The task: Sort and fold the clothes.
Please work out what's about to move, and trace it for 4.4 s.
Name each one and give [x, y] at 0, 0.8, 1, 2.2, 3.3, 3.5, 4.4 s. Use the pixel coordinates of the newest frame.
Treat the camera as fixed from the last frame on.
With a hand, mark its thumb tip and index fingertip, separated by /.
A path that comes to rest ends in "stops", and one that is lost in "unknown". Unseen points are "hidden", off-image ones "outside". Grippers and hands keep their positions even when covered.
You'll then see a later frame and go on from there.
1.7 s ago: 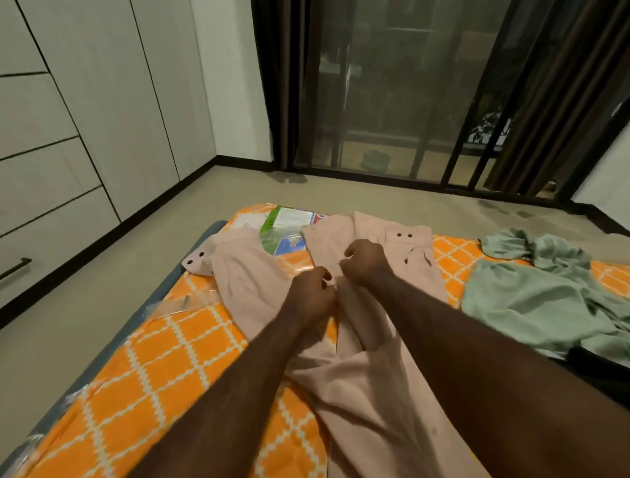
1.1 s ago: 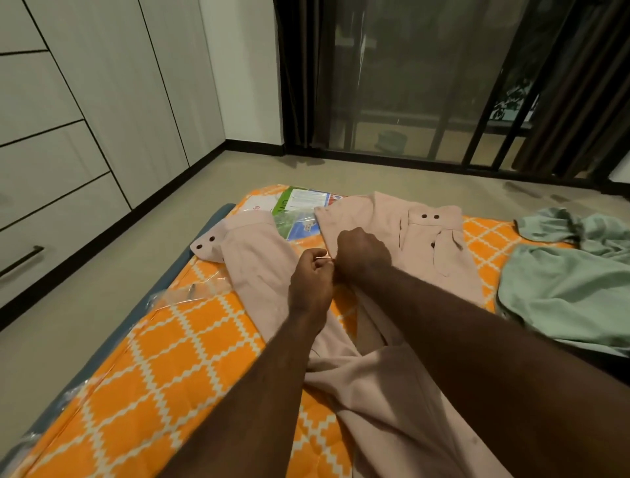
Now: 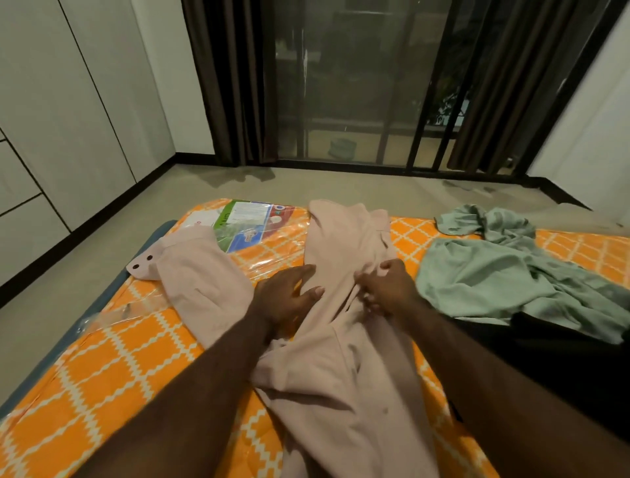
pink button-up shirt: [345, 340] [363, 419] [349, 421] [320, 469] [320, 403] [333, 429] [348, 358]
left hand: [321, 286]/[313, 270] [401, 377]/[394, 333] [325, 416]/[288, 377] [204, 360]/[201, 360] [197, 255]/[223, 284] [233, 217]/[252, 210] [317, 229]/[304, 192]
right hand: [352, 271]/[376, 271] [405, 403]/[409, 421] [376, 452]/[414, 425] [244, 373]/[252, 365] [224, 224]/[228, 226] [290, 209]/[281, 183] [366, 207]/[367, 197]

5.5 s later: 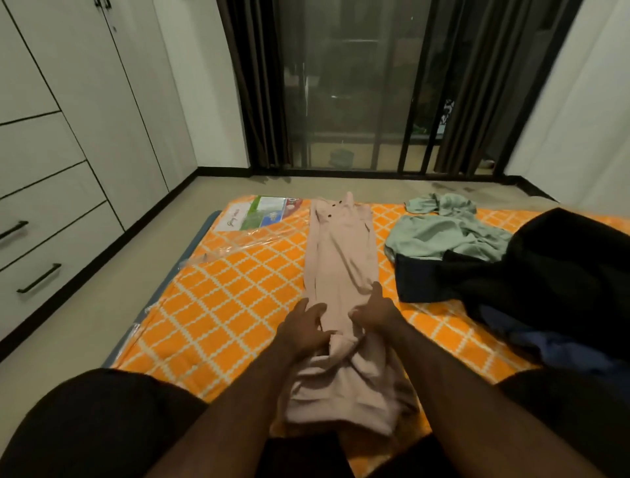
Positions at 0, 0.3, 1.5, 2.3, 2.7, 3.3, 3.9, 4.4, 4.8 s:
pink button-up shirt: [342, 301] [341, 306] [339, 306] [344, 288] [343, 266] [342, 288] [342, 296] [344, 299] [344, 306]
left hand: [341, 332]/[322, 304] [343, 339]/[320, 335] [314, 296]/[303, 283] [333, 217]/[318, 212] [321, 214]/[321, 195] [321, 242]/[316, 249] [327, 258]/[333, 240] [339, 268]/[334, 251] [349, 274]/[347, 261]
right hand: [349, 314]/[376, 284] [353, 335]/[385, 311] [353, 286]/[367, 277] [350, 216]/[357, 218] [363, 221]/[357, 204] [368, 241]/[366, 244] [361, 252]/[357, 245] [362, 244]/[355, 242] [342, 263]/[338, 259]

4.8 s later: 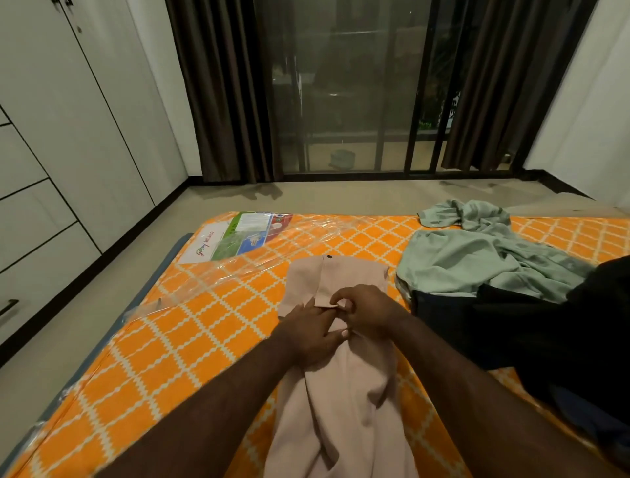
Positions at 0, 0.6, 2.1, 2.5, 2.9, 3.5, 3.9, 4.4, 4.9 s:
pink button-up shirt: [343, 375] [335, 449] [329, 412] [312, 394] [306, 465] [318, 394] [325, 383] [320, 385] [322, 399]
left hand: [349, 329]/[346, 305] [296, 403]/[298, 360] outside/[314, 438] [285, 447]/[290, 406] [274, 442]/[287, 417] [275, 357]/[282, 320] [298, 344]/[280, 341] [278, 347]/[260, 314] [315, 389]/[307, 353]
right hand: [339, 311]/[333, 304] [319, 390]/[331, 352] outside/[351, 445] [344, 438]/[336, 377] outside/[310, 441] [359, 367]/[361, 330] [362, 366]/[381, 347] [364, 360]/[384, 335] [324, 391]/[319, 352]

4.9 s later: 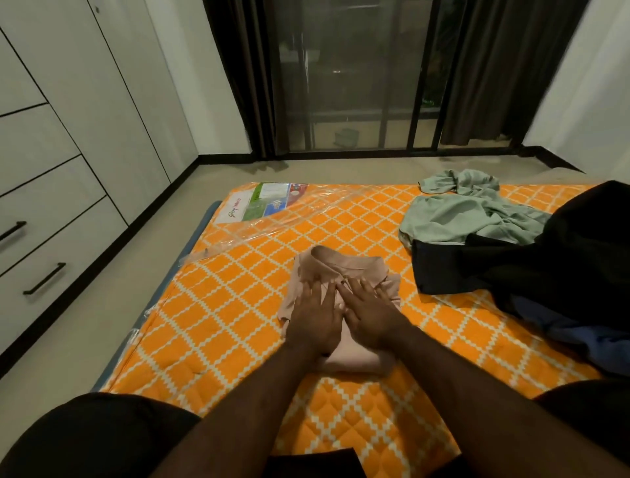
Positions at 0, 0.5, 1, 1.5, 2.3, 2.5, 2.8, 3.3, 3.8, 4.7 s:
pink button-up shirt: [343, 313] [344, 310] [343, 307] [342, 308] [349, 306] [349, 314] [345, 311] [326, 303] [216, 289] [185, 312]
left hand: [339, 303]/[330, 283] [330, 268]/[302, 244] [316, 245]/[309, 244] [317, 251]/[311, 241] [319, 253]/[319, 229] [346, 281]/[340, 264] [313, 263]/[280, 261] [293, 261]/[299, 266] [173, 255]/[172, 261] [248, 223]/[239, 213]
right hand: [345, 307]/[339, 282] [380, 280]/[399, 260] [377, 273]/[390, 255] [383, 271]/[384, 266] [368, 262]/[373, 258] [365, 274]/[373, 270] [357, 265]/[388, 279] [343, 264]/[350, 265] [231, 255]/[245, 247] [309, 233]/[298, 251]

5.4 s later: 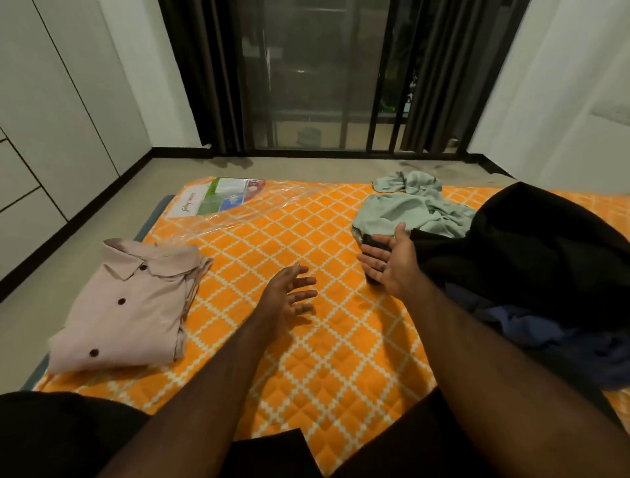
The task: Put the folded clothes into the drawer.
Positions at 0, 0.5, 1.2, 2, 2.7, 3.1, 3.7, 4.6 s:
light green shirt: [411, 212] [411, 210] [395, 208] [313, 234] [314, 246] [299, 261] [303, 262] [303, 244]
black garment: [537, 256] [537, 256] [537, 256] [537, 256] [497, 254] [537, 255] [587, 271] [531, 269]
left hand: [298, 267]/[309, 273] [280, 238]/[299, 245] [306, 260]/[303, 254] [264, 247]/[264, 245] [309, 280]/[273, 269] [390, 280]/[398, 251] [413, 286]/[413, 268] [333, 271]/[335, 258]
right hand: [398, 224]/[369, 241] [348, 235]/[360, 224] [318, 226]/[321, 229] [312, 267]/[319, 247] [368, 271]/[363, 241] [391, 270]/[400, 246] [457, 275]/[468, 257] [360, 262]/[360, 264]

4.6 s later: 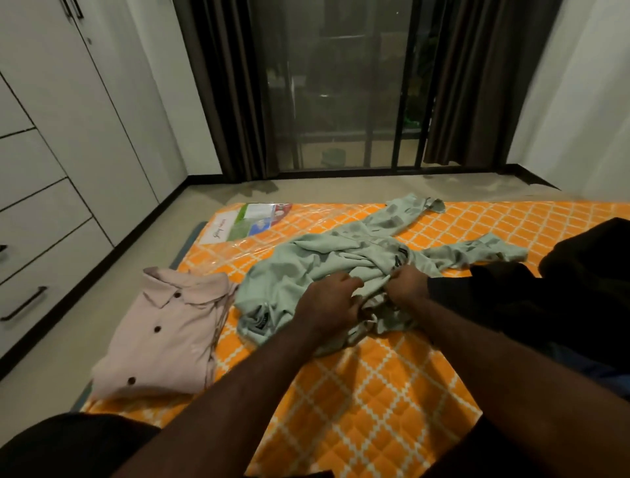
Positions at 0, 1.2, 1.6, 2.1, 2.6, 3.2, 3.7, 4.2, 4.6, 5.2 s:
light green shirt: [330, 268] [348, 280] [341, 288] [348, 291] [331, 293] [328, 293] [331, 294] [332, 286] [329, 291] [329, 294]
left hand: [361, 297]/[362, 283] [310, 269]/[310, 251] [296, 255]/[288, 233] [315, 307]/[328, 280] [311, 294]/[306, 286] [306, 312]/[305, 304] [324, 308]/[316, 315] [316, 283]/[315, 286] [322, 302]/[313, 294] [322, 303]/[288, 274]
right hand: [388, 286]/[388, 287] [419, 206]/[417, 211] [388, 258]/[397, 240] [383, 269]/[399, 255] [340, 288]/[331, 280] [334, 262]/[328, 270] [341, 265]/[338, 277] [326, 296]/[313, 296] [324, 305]/[336, 299] [330, 322]/[343, 296]

